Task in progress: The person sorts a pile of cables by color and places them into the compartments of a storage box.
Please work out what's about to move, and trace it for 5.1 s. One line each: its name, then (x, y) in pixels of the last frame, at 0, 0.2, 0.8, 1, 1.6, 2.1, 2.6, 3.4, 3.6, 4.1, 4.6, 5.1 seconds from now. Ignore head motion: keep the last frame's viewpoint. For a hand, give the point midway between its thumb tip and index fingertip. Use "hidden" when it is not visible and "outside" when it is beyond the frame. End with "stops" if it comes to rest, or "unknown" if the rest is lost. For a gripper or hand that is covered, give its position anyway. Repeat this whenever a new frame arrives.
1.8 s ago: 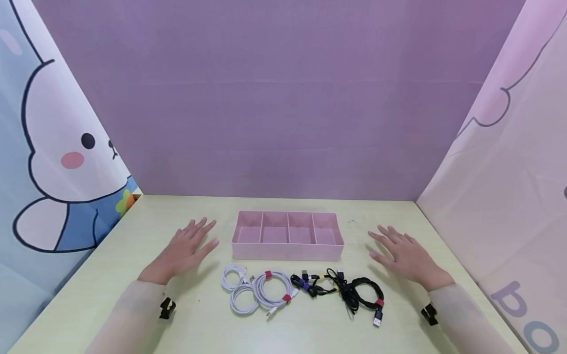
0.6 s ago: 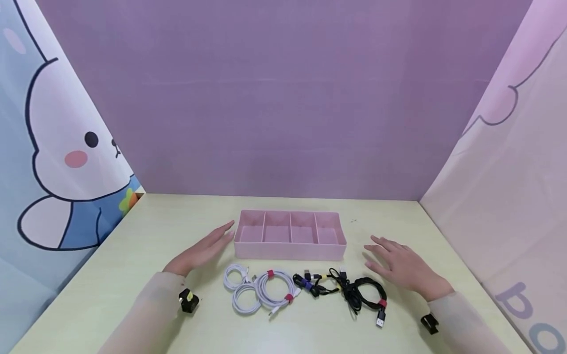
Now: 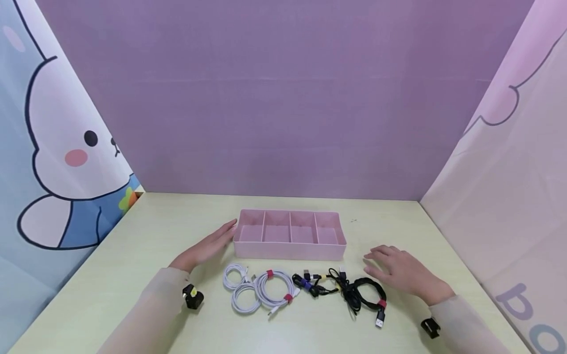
coiled black cable with red tie: (369, 295) (369, 295) (369, 295) (369, 295) (369, 295) (369, 296) (371, 295) (371, 291) (373, 288) (372, 282) (371, 272) (369, 266)
right hand: (364, 264) (364, 269) (364, 275) (365, 278) (367, 287) (370, 289) (369, 287) (371, 280) (372, 278) (373, 270) (373, 262) (371, 256)

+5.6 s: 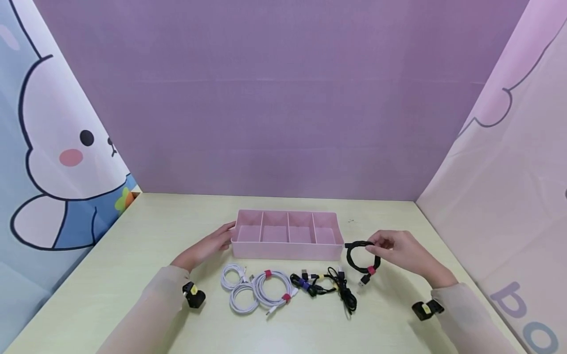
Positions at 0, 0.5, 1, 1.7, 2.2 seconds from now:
coiled black cable with red tie: (363, 259) (361, 252) (355, 243) (352, 233) (351, 227)
right hand: (366, 250) (364, 242) (359, 235) (357, 225) (356, 219)

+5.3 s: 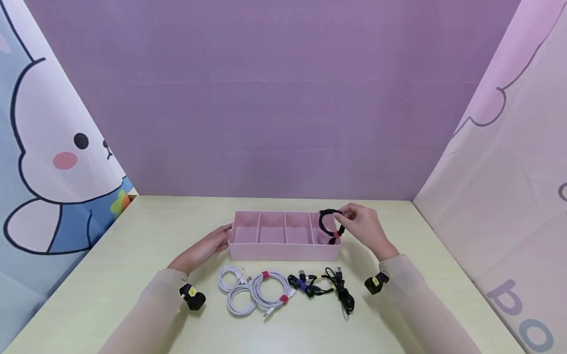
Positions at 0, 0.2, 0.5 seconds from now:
coiled black cable with red tie: (332, 224) (330, 225) (322, 232)

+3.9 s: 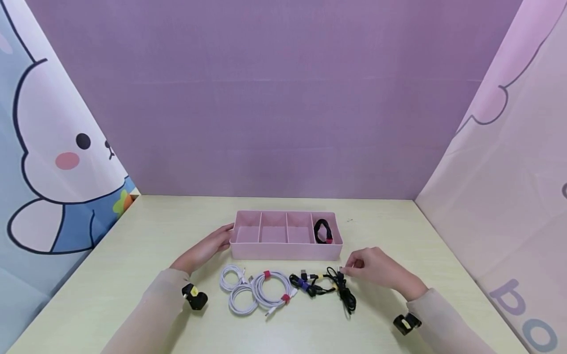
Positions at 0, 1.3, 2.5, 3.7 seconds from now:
bundled thin black cable: (344, 290) (344, 291) (347, 288) (349, 276)
right hand: (342, 274) (346, 292) (345, 289) (346, 278)

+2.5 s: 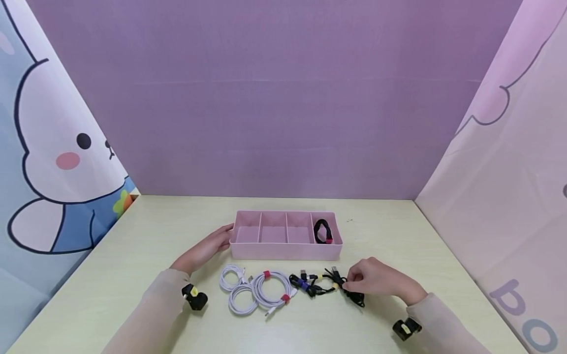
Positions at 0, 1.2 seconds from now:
bundled thin black cable: (346, 288) (348, 276)

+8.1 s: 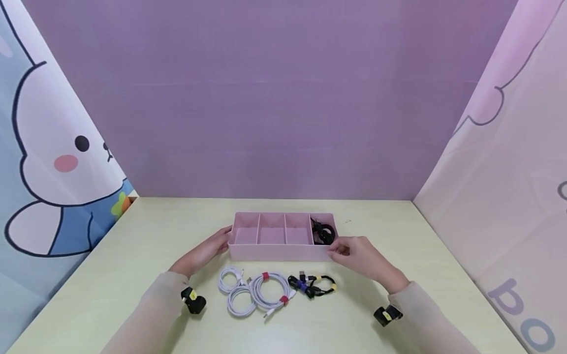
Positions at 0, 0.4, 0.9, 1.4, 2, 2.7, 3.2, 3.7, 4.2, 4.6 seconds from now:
right hand: (328, 255) (329, 263) (329, 269) (329, 273) (325, 278) (325, 281) (328, 280) (329, 279) (330, 275) (330, 274)

